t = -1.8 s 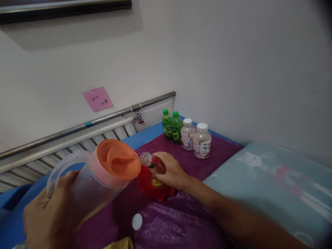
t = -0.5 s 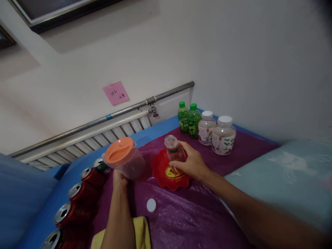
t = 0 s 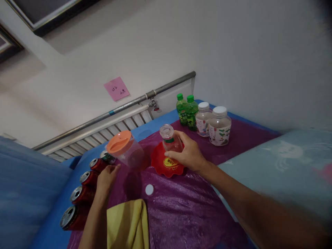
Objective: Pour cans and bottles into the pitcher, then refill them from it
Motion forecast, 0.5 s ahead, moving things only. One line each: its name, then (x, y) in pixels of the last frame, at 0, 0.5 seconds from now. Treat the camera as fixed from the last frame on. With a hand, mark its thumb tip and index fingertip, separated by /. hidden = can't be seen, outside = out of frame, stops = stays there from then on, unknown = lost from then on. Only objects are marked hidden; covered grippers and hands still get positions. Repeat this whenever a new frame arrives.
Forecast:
white bottle cap: (149, 190) (145, 179)
left hand: (123, 162)/(121, 165) (147, 180)/(146, 174)

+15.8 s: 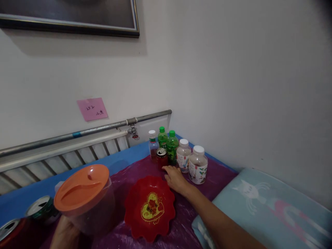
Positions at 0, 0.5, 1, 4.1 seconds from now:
clear pitcher with orange lid: hidden hidden (87, 202) (99, 191)
red drink can: hidden outside hidden (149, 187)
right hand: (167, 175)/(161, 169) (165, 174)/(160, 167) (161, 170)/(159, 168) (148, 204)/(144, 174)

